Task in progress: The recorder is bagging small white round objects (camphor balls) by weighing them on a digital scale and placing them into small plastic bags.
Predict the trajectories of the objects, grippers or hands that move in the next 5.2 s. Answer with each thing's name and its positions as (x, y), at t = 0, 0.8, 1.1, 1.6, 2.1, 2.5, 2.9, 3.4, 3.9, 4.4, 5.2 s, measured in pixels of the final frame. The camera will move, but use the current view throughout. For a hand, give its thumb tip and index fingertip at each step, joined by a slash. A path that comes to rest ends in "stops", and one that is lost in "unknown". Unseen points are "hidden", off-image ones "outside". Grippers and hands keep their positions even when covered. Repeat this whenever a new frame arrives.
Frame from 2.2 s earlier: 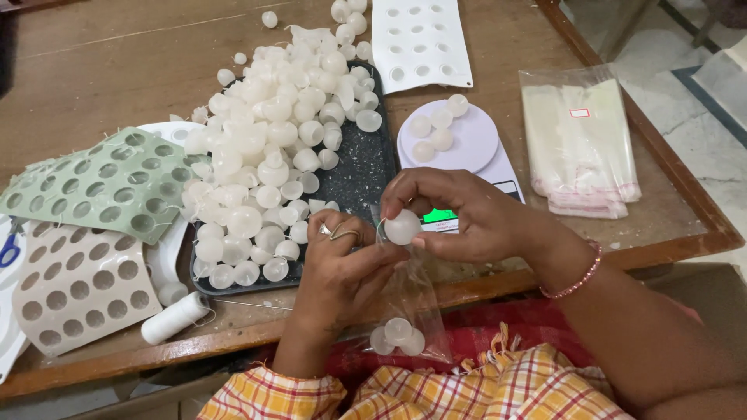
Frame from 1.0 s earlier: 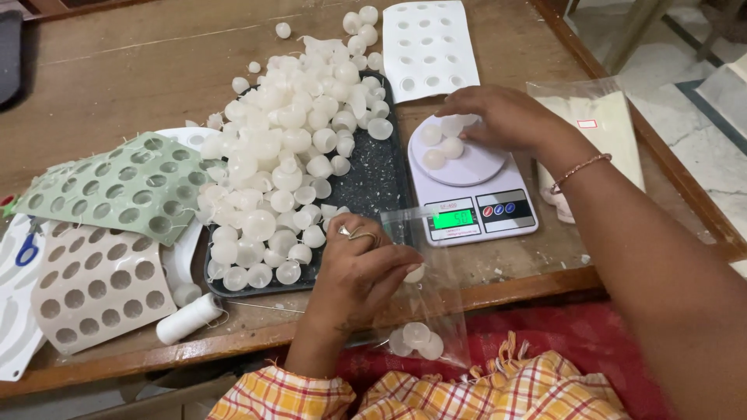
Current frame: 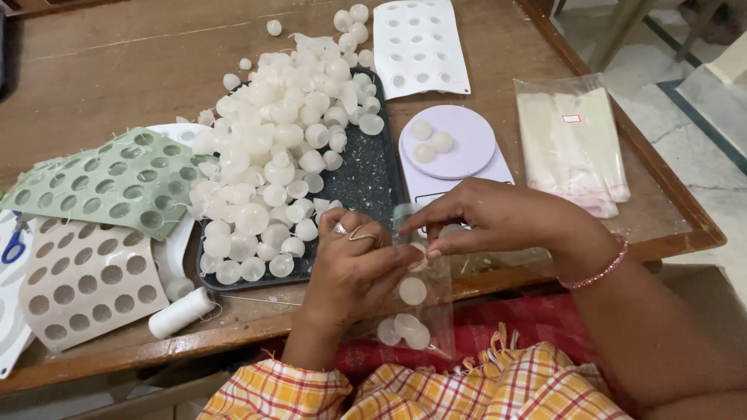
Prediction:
clear plastic bag: (418, 292) (422, 289) (416, 290) (416, 291) (415, 292) (415, 291) (417, 293) (413, 292) (414, 294) (413, 280) (456, 261)
pair of small white balls: (418, 250) (418, 271) (406, 277) (403, 281) (403, 283) (404, 283) hidden hidden hidden hidden hidden
pair of small white balls: (433, 147) (433, 147) (434, 151) (435, 157) (420, 233) (401, 226) hidden hidden hidden hidden hidden
small white ball: (421, 129) (421, 129) (421, 129) (421, 129) (421, 129) (421, 129) (421, 129) (424, 123) (424, 176) (424, 246) hidden
left hand: (412, 265)/(416, 255) (414, 261)/(416, 254) (412, 262)/(414, 255) (413, 262)/(413, 257) (413, 260)/(415, 253) (414, 258)/(412, 251) (414, 257)/(414, 248) (413, 255)/(414, 249) (418, 256)/(420, 244) (409, 238)/(406, 228) (409, 243)/(412, 229)
right hand: (431, 258)/(403, 232) (459, 139)/(462, 116) (429, 166)/(428, 137) (435, 168)/(428, 148) (420, 250)/(398, 235) (404, 237)/(392, 222) (423, 206)/(414, 208) (425, 134)/(420, 120) (421, 241)/(407, 241) (436, 259)/(418, 233) (469, 222)/(467, 218)

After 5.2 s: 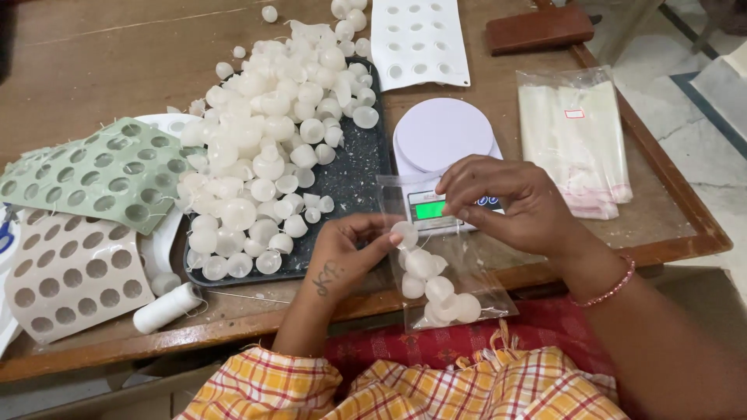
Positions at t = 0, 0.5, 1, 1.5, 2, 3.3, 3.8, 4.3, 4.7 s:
clear plastic bag: (444, 257) (403, 246) (378, 229) (389, 229) (400, 240) (714, 306) outside hidden hidden
left hand: (397, 238)/(402, 223) (369, 228)/(372, 217) (348, 215)/(345, 203) (379, 225)/(382, 213) (383, 226)/(387, 213) (375, 222)/(370, 193) (469, 226)/(465, 193) (450, 231)/(441, 193) (454, 228)/(437, 193)
right hand: (455, 217)/(453, 213) (469, 228)/(462, 229) (422, 243)/(405, 183) (423, 232)/(409, 226) (423, 238)/(408, 227) (739, 283)/(725, 281) outside (554, 184)/(568, 169) (562, 173)/(574, 172)

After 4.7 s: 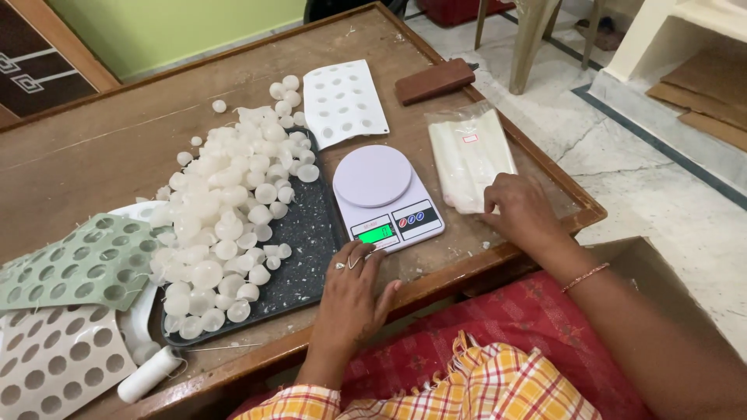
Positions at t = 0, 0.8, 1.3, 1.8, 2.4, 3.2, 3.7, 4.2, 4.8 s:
clear plastic bag: hidden hidden (487, 219) (371, 284) (320, 278) (350, 299) (351, 355) (360, 350) (375, 357)
left hand: (397, 279)/(378, 251) (390, 279)/(377, 254) (391, 279)/(377, 255) (351, 252)/(330, 208) (308, 249)/(306, 244) (329, 274)/(331, 260) (367, 320)/(372, 318) (375, 324)/(387, 314) (379, 333)/(389, 315)
right hand: (484, 213)/(492, 210) (481, 218)/(488, 216) (493, 198)/(482, 205) (366, 213)/(370, 228) (364, 237)/(368, 236) (364, 246)/(365, 257) (296, 222)/(284, 208) (268, 185)/(229, 189) (313, 221)/(268, 233)

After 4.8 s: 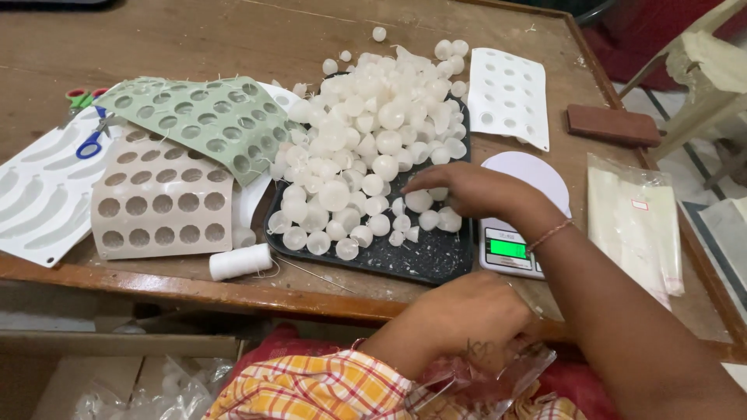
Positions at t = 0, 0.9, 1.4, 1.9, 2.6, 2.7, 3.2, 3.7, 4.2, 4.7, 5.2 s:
large white ball: (449, 218) (497, 200) (540, 186) (520, 185) stops
large white ball: (419, 199) (414, 221) (414, 221) (414, 223) (558, 186) (550, 195) stops
large white ball: hidden hidden hidden hidden hidden hidden hidden hidden hidden (543, 134) (533, 170)
left hand: (502, 355)/(516, 342) (494, 362)/(509, 350) (495, 347)/(507, 341) (495, 350)/(499, 343) (494, 349)/(507, 339) (495, 350)/(506, 340) (495, 346)/(513, 341) (494, 344)/(512, 344) (488, 347)/(497, 341) (485, 349)/(514, 338) (490, 347)/(507, 338)
right hand: (458, 205)/(406, 193) (511, 212)/(485, 198) (530, 203)/(539, 170) (436, 228)/(416, 200) (549, 201)/(564, 173) (544, 210)/(554, 180) (459, 197)/(448, 182) (472, 179)/(469, 167) (400, 188)/(380, 183) (529, 152)/(534, 123) (529, 163)/(529, 163)

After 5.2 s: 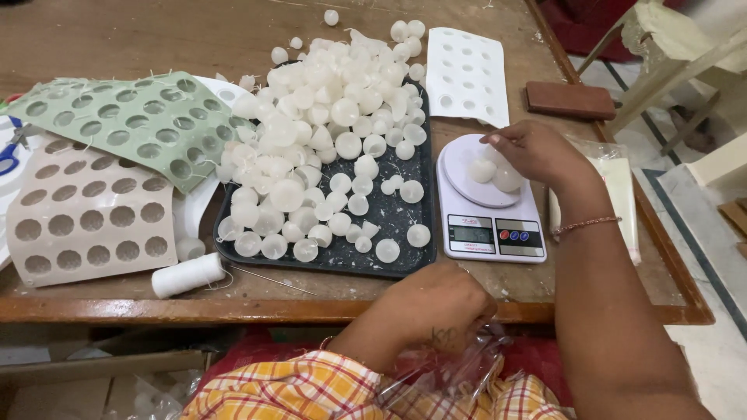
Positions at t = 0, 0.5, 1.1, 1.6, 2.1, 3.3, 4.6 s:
small white ball: (418, 236) (418, 236) (418, 236) (418, 236) (534, 167) (560, 270) (545, 148)
right hand: (491, 145)/(492, 145) (520, 123)/(503, 121) (517, 140)/(506, 135) (436, 230)/(421, 203) (528, 182)/(537, 156) (529, 239)/(538, 209) (544, 155)/(549, 142)

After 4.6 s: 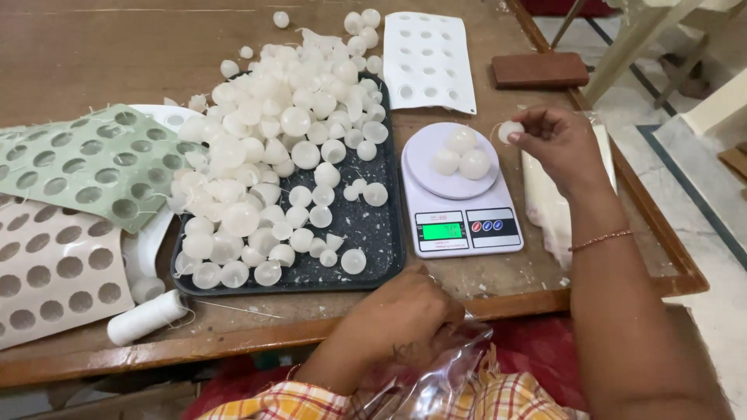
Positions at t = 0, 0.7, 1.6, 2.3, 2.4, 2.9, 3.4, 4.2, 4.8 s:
clear plastic bag: (438, 371) (440, 364) (454, 376) (459, 371) (460, 371) (447, 379) (444, 380) (442, 380) (427, 296)
small white ball: (510, 132) (490, 149) (496, 151) (496, 151) (496, 151) (496, 151) (496, 151) (496, 151) (502, 156)
small white ball: (353, 261) (353, 261) (357, 263) (440, 173) (458, 164) (459, 185) stops
left hand: (448, 343)/(452, 337) (444, 337)/(442, 333) (460, 360)/(465, 352) (460, 359)/(462, 352) (460, 357)/(464, 353) (463, 356)/(464, 352) (454, 355)/(456, 353) (463, 353)/(454, 350) (401, 291)/(413, 283)
right hand: (511, 139)/(515, 124) (508, 136)/(510, 130) (372, 283)/(348, 267) (437, 190)/(434, 173) (459, 175)/(455, 154) (456, 196)/(458, 174) (461, 196)/(465, 180) (534, 147)/(546, 141) (503, 166)/(512, 151)

